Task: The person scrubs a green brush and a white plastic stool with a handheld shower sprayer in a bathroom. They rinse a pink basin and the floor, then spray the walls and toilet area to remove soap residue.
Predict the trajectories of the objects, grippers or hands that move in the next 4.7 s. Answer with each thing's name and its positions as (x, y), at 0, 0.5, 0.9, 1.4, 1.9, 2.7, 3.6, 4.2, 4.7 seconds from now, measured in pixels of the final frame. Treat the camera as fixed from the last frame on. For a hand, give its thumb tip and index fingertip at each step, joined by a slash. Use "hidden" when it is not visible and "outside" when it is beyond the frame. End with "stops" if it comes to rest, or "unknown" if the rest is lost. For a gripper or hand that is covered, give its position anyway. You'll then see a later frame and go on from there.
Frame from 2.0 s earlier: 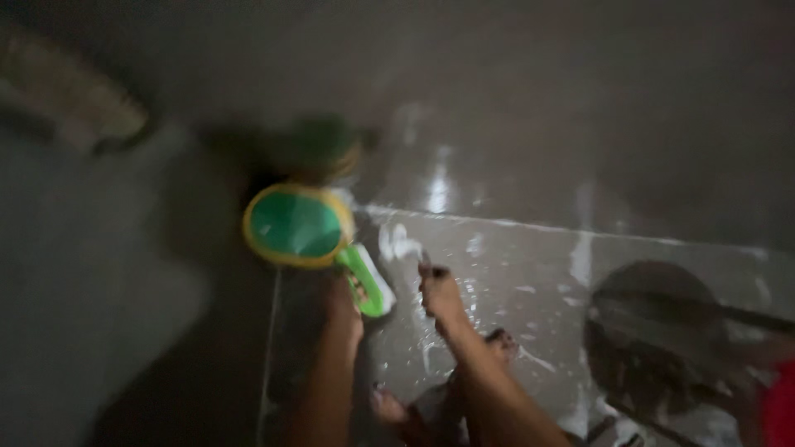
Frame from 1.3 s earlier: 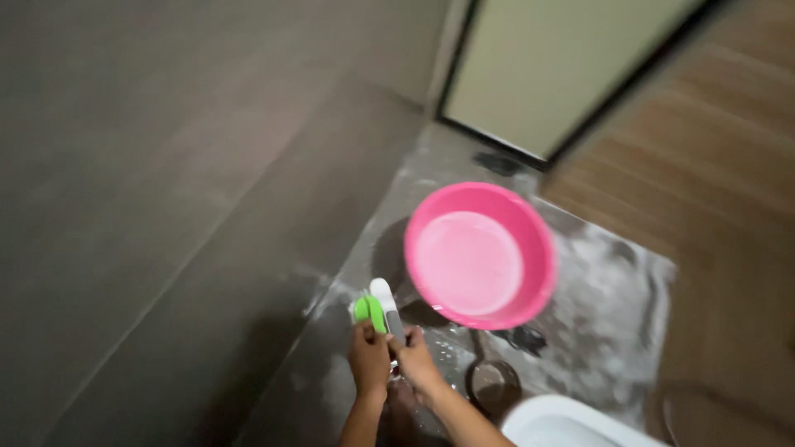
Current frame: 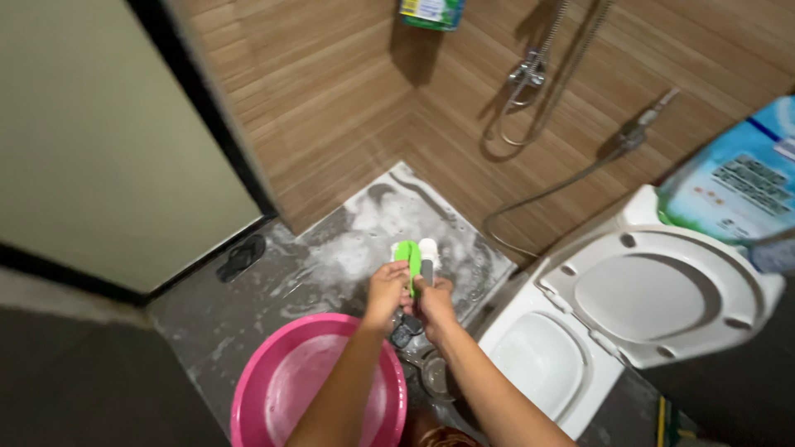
light green scrub brush with white bristles: (407, 263) (416, 256) (431, 237) (461, 200) (530, 206) (529, 213) (526, 255) (506, 242) (490, 216)
white brush with grey handle: (427, 263) (440, 255) (450, 235) (480, 190) (545, 209) (547, 220) (514, 265) (510, 256) (511, 227)
chrome bidet sprayer: (650, 115) (650, 115) (650, 115) (650, 115) (650, 115) (613, 112) (513, 203) (494, 189) (488, 164)
left hand: (407, 278)/(407, 265) (420, 265)/(419, 253) (434, 235)/(437, 229) (460, 193)/(466, 186) (548, 177)/(551, 172) (622, 120)/(621, 109) (503, 216)/(508, 212) (492, 194)/(497, 193) (486, 173)/(484, 171)
right hand: (417, 276)/(428, 280) (425, 273)/(434, 270) (431, 249)/(445, 251) (461, 201)/(474, 206) (545, 202)/(543, 200) (542, 214)/(539, 213) (522, 256)/(517, 252) (516, 249)/(506, 248) (501, 218)/(492, 220)

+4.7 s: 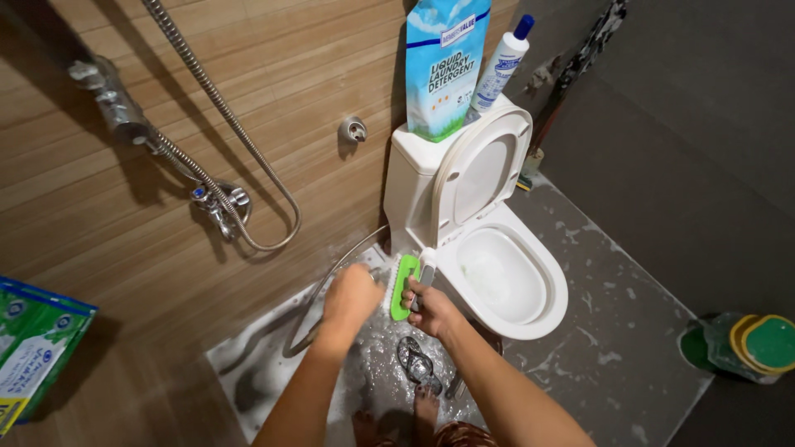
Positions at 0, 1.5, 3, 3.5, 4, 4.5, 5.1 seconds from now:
light green scrub brush with white bristles: (402, 287) (391, 259) (403, 269) (439, 285) (436, 293) (400, 288) (400, 280)
white brush with grey handle: (426, 272) (410, 256) (426, 261) (415, 261) (403, 262) (391, 262) (381, 258)
chrome bidet sprayer: (373, 276) (392, 280) (406, 284) (424, 291) (406, 271) (367, 257) (355, 275)
left hand: (383, 283)/(370, 280) (393, 300)/(382, 287) (408, 296)/(395, 290) (426, 302)/(417, 298) (408, 283)/(403, 273) (371, 265)/(366, 261) (365, 297)/(359, 287)
right hand: (410, 276)/(410, 287) (397, 263)/(384, 269) (413, 270)/(406, 278) (460, 283)/(442, 293) (458, 285)/(443, 296) (421, 277)/(408, 289) (422, 272)/(412, 295)

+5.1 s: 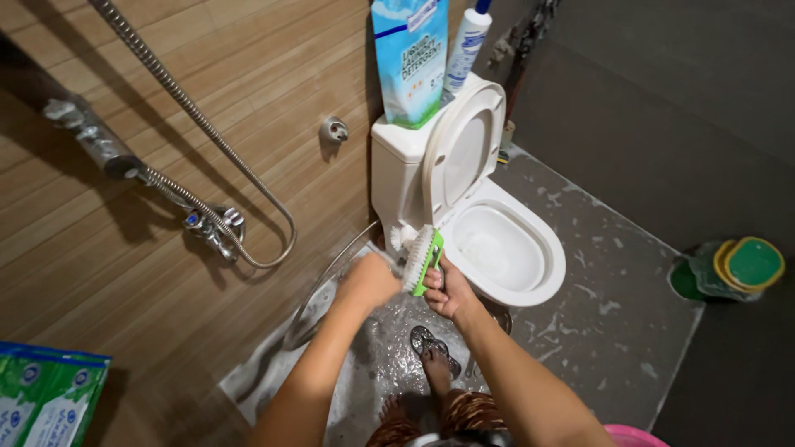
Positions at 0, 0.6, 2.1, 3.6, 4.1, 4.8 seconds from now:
light green scrub brush with white bristles: (424, 261) (436, 254) (414, 208) (635, 189) (777, 172) outside
white brush with grey handle: (400, 243) (408, 224) (411, 171) (676, 177) outside outside
chrome bidet sprayer: (389, 266) (378, 225) (330, 82) hidden hidden hidden
left hand: (400, 284)/(391, 277) (383, 230)/(377, 231) (344, 89)/(338, 74) (644, 180)/(633, 171) (779, 163)/(774, 154) outside
right hand: (442, 248)/(440, 273) (448, 241)/(458, 263) (417, 188)/(418, 210) (645, 192)/(629, 201) outside outside

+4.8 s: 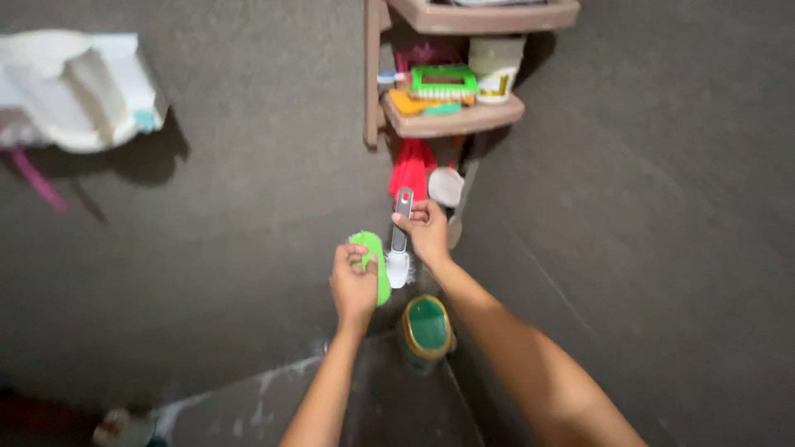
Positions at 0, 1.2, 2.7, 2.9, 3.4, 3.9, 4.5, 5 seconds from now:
light green scrub brush with white bristles: (370, 264) (377, 172) (461, 81) (463, 85) (455, 78) (444, 84) stops
white brush with grey handle: (401, 236) (390, 181) hidden (392, 197) stops
bright green scrub brush: (442, 82) (442, 82) (482, 107) (472, 111) (467, 106) (445, 146) (425, 248) (289, 372)
left hand: (372, 259)/(361, 252) (372, 181)/(366, 166) (450, 70)/(454, 54) (456, 82)/(449, 66) (427, 80)/(431, 64) (427, 114)/(434, 90) (427, 119)/(435, 75) (262, 393)/(257, 393)
right hand: (396, 217)/(407, 209) (406, 176)/(403, 171) (502, 100)/(495, 89) (493, 102)/(485, 92) (482, 94)/(476, 85) (459, 167)/(457, 148) (444, 249)/(428, 235) (301, 375)/(290, 354)

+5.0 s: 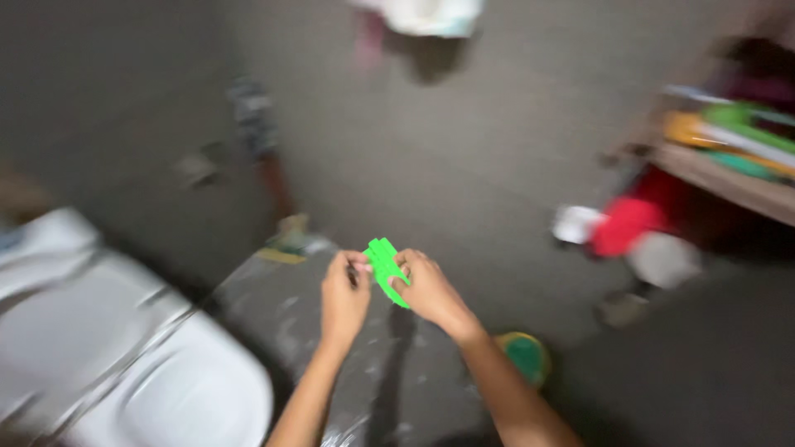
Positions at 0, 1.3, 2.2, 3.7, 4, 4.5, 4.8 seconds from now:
bright green scrub brush: (388, 271) (25, 241) (43, 259) (101, 223) (109, 214) stops
white toilet seat and lid: (68, 325) outside (50, 322) (113, 343) stops
left hand: (363, 262)/(361, 260) (20, 280)/outside (49, 295)/(49, 303) (66, 264)/(37, 270) (19, 311)/(1, 310) outside outside
right hand: (392, 279)/(398, 260) (53, 249)/(33, 239) (67, 251)/(51, 242) (113, 242)/(101, 209) (60, 289)/(53, 272) outside outside

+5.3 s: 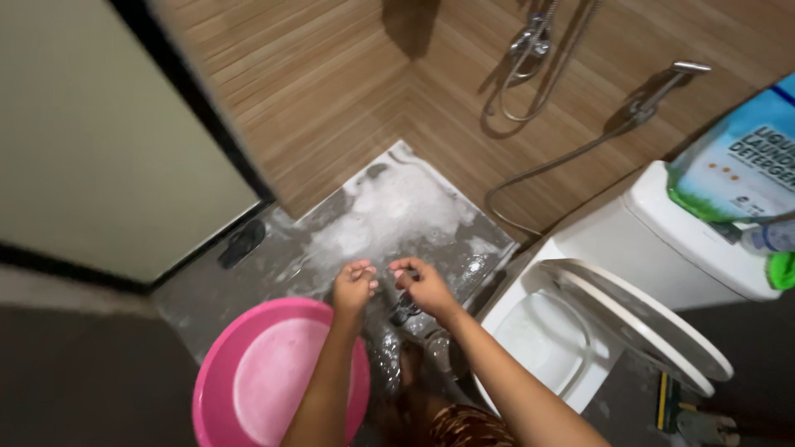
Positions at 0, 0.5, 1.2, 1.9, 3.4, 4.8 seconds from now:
translucent brown water dipper: (443, 349) (443, 349) hidden hidden (440, 362) (446, 187)
left hand: (370, 271)/(367, 264) (425, 222)/(423, 217) (525, 178)/(525, 175) (589, 191)/(594, 190) (414, 326)/(414, 326) (463, 164)/(461, 162)
right hand: (398, 273)/(393, 268) (453, 225)/(449, 220) (542, 172)/(538, 167) (560, 221)/(563, 220) (415, 329)/(416, 328) (476, 83)/(488, 69)

